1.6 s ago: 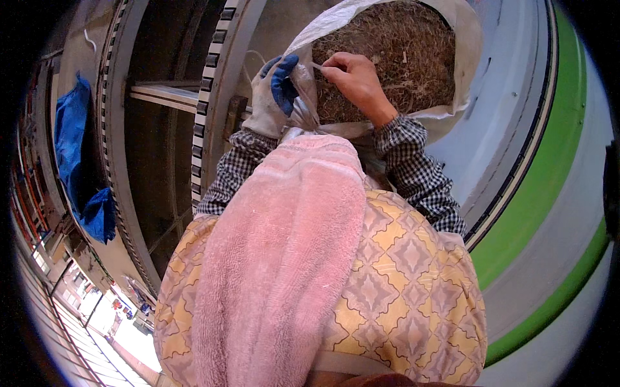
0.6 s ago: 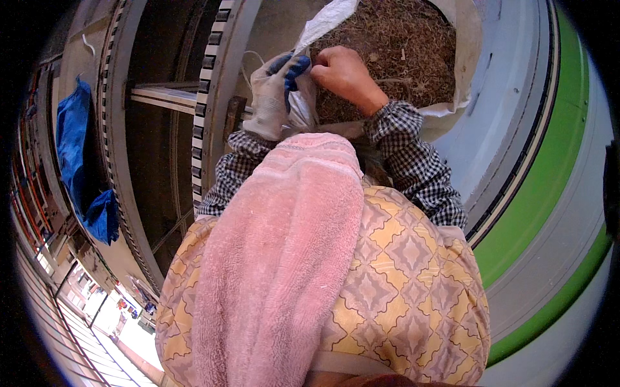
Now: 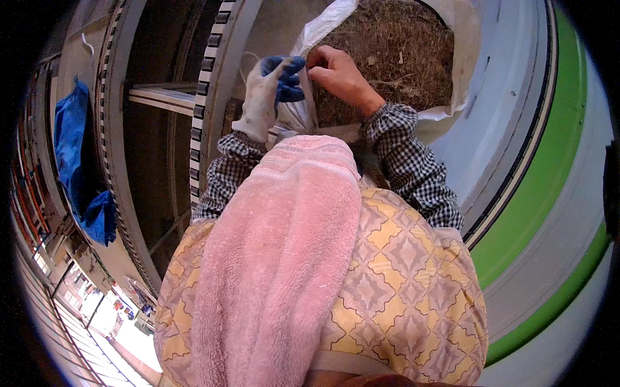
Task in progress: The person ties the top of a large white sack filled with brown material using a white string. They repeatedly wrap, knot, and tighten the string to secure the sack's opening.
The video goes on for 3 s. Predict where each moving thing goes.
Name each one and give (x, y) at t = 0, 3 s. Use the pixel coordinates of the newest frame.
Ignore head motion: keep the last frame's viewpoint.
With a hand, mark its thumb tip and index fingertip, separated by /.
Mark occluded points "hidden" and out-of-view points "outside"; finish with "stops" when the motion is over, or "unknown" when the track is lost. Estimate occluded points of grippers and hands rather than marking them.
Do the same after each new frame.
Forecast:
large white sack of brown material: (385, 60) (345, 111)
right hand: (313, 71)/(311, 66) (435, 23)/outside

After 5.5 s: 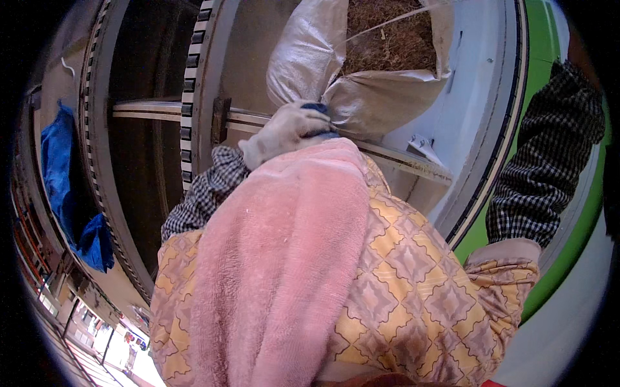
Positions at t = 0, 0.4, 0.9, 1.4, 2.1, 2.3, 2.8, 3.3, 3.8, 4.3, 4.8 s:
large white sack of brown material: (366, 56) (360, 56) (358, 54) (358, 50) (361, 49) (360, 47) (361, 50) (366, 49) (367, 45) (369, 39) (361, 39)
white string: hidden hidden outside outside hidden hidden hidden hidden hidden (347, 71) (356, 70)
left hand: (327, 138)/(330, 126) (313, 146)/(312, 135) (310, 153)/(315, 136) (309, 97)/(310, 95) (328, 97)/(326, 96) (314, 88)/(318, 88) (295, 96)/(294, 84) (313, 90)/(318, 69) (330, 91)/(344, 78) (340, 81)/(341, 75) (346, 77)/(341, 79)

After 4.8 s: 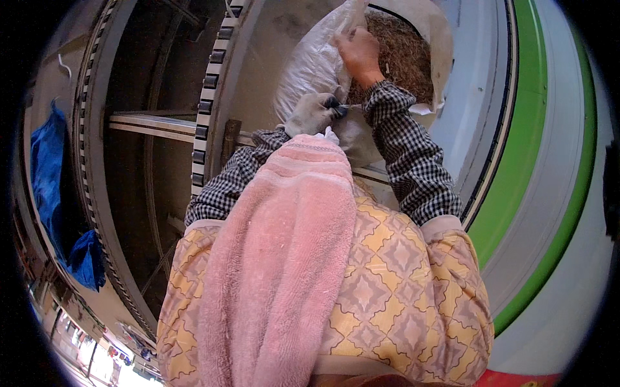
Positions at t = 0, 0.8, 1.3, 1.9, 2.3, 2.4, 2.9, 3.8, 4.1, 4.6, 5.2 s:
large white sack of brown material: (356, 77) (365, 85) (383, 73) (393, 77) (394, 71) (399, 68) (386, 70) (389, 66) (388, 64) (386, 62) (382, 62)
white string: (351, 105) (421, 52) outside outside outside outside outside (427, 47) stops
left hand: (342, 111)/(336, 112) (335, 102)/(330, 99) (351, 88)/(347, 77) (391, 64)/(400, 64) (405, 73)/(413, 77) (410, 71)/(417, 76) (403, 63)/(413, 62) (408, 68)/(411, 69) (406, 69)/(412, 71) (402, 69)/(406, 70) (404, 70)/(408, 67)
right hand: (335, 33)/(346, 35) (432, 73)/(430, 94) (451, 81)/(438, 92) (430, 88)/(439, 90) (442, 69)/(440, 71) (439, 67)/(438, 68) (408, 93)/(422, 101) (426, 89)/(423, 87) (427, 92)/(423, 91) stops

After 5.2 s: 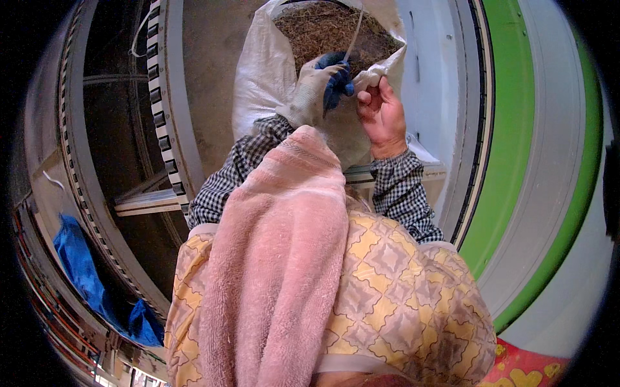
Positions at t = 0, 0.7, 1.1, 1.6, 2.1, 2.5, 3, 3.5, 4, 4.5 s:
large white sack of brown material: (318, 68) (316, 69) (321, 77) (311, 75) (311, 80) (306, 86) (311, 82) (310, 77) (307, 89) (310, 77)
white string: (356, 34) (352, 34) (140, 24) (139, 51) (139, 72) (193, 75) (321, 54) (354, 52) (325, 51) (361, 53)
left hand: (343, 67)/(348, 59) (335, 66)/(341, 60) (362, 33)/(370, 11) unknown
right hand: (386, 79)/(374, 76) (372, 78)/(373, 76) (378, 77)/(380, 78) (372, 77)/(374, 78) (371, 73)/(372, 74) (366, 76)/(370, 77) stops

